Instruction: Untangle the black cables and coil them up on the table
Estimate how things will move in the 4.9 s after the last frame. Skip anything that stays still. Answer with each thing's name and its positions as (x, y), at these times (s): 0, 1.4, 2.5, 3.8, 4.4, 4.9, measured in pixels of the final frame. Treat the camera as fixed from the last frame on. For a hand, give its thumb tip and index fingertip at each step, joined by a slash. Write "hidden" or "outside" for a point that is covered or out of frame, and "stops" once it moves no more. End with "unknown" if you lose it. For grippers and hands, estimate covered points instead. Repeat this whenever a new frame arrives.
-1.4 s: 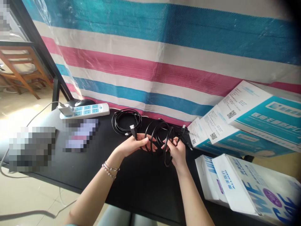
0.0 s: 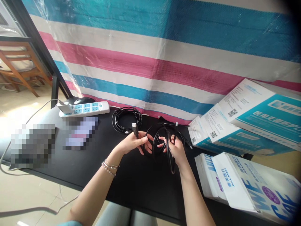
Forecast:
black HDMI cable: (161, 141) (160, 142) (169, 145) (172, 150) (171, 149) (169, 149)
left hand: (149, 139)/(153, 141) (152, 144)/(154, 144) (152, 144)/(155, 146) (154, 157)/(161, 148) (158, 163)/(159, 150) (158, 160)/(158, 158)
right hand: (164, 138)/(172, 141) (166, 136)/(174, 141) (165, 136)/(168, 136) stops

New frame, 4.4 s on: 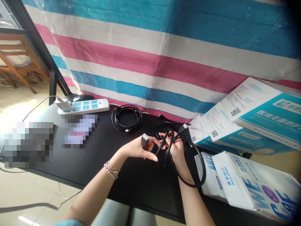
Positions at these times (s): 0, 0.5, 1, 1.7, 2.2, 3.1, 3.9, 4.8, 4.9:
black HDMI cable: (172, 148) (170, 147) (169, 146) (163, 145) (164, 144) (154, 140) (155, 142) stops
left hand: (159, 162)/(160, 149) (159, 158)/(159, 156) (160, 158)/(157, 160) (166, 166)/(168, 160) (168, 169)/(166, 151) (147, 126)/(149, 137) (143, 123)/(150, 130) (143, 131)/(148, 133) (143, 132)/(147, 133)

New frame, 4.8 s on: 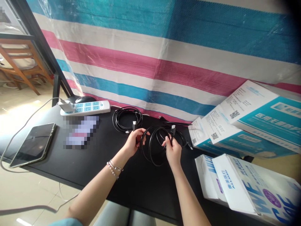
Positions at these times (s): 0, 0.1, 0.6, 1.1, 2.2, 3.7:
left hand: (143, 133)/(148, 134) (143, 133)/(147, 134) (144, 136)/(148, 136) (151, 138)/(154, 141) (142, 125)/(149, 138) (145, 126)/(141, 140)
right hand: (167, 137)/(163, 140) (168, 137)/(164, 140) (170, 137)/(167, 135) (168, 137)/(164, 137) (169, 136)/(168, 130) (171, 136)/(166, 130)

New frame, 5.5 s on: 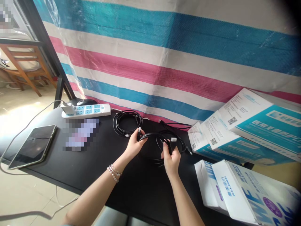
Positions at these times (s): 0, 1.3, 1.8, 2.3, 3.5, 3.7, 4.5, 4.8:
black HDMI cable: (153, 148) (154, 148) (152, 155) (152, 152) (152, 158) (152, 160) (153, 153) (154, 151)
right hand: (164, 143)/(163, 141) (164, 142)/(165, 145) (160, 144)/(164, 141) (165, 143)/(168, 143) (158, 147)/(159, 142) (158, 146)/(160, 141) (163, 143)/(163, 142) (165, 142)/(165, 142)

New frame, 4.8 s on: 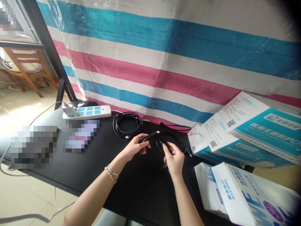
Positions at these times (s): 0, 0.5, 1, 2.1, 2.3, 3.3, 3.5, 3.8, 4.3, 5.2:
black HDMI cable: (153, 153) (152, 150) (151, 155) (151, 162) (151, 160) (150, 158) (148, 162) (149, 163) (150, 154) (154, 148)
left hand: (150, 142)/(150, 137) (146, 139)/(148, 139) (147, 141)/(149, 142) (154, 148)/(153, 144) (152, 143)/(151, 140) (149, 137)/(150, 139) (150, 142)/(151, 144) (151, 143)/(149, 147) (149, 140)/(147, 139) (146, 136)/(146, 137)
right hand: (164, 144)/(164, 144) (162, 146)/(163, 145) (160, 152)/(163, 140) (159, 148)/(157, 147) (163, 146)/(161, 145) (162, 148)/(164, 145) (161, 152)/(160, 147) (159, 151)/(156, 148) (163, 146)/(160, 143) (166, 145)/(164, 141)

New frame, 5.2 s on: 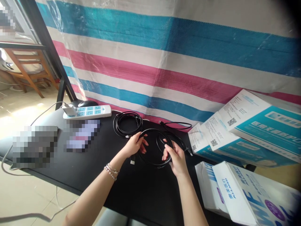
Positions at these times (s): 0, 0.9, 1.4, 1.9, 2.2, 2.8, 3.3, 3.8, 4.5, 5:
black HDMI cable: (154, 148) (154, 143) (157, 141) (157, 141) (157, 141) (157, 138) (154, 134) (148, 127) (130, 121) (130, 121)
left hand: (146, 136)/(146, 136) (148, 137)/(147, 136) (147, 141)/(147, 140) (144, 144)/(146, 139) (144, 145)/(146, 139) (145, 141)/(147, 134) (143, 137)/(144, 130) (138, 134)/(138, 125) (125, 127)/(123, 122) (124, 125)/(123, 123)
right hand: (166, 145)/(164, 140) (168, 144)/(167, 139) (168, 144)/(168, 139) (169, 144)/(168, 137) (169, 144)/(168, 136) (169, 142)/(167, 138) (169, 142)/(166, 137) (165, 143)/(163, 135) (141, 129)/(144, 125) (140, 129)/(140, 125)

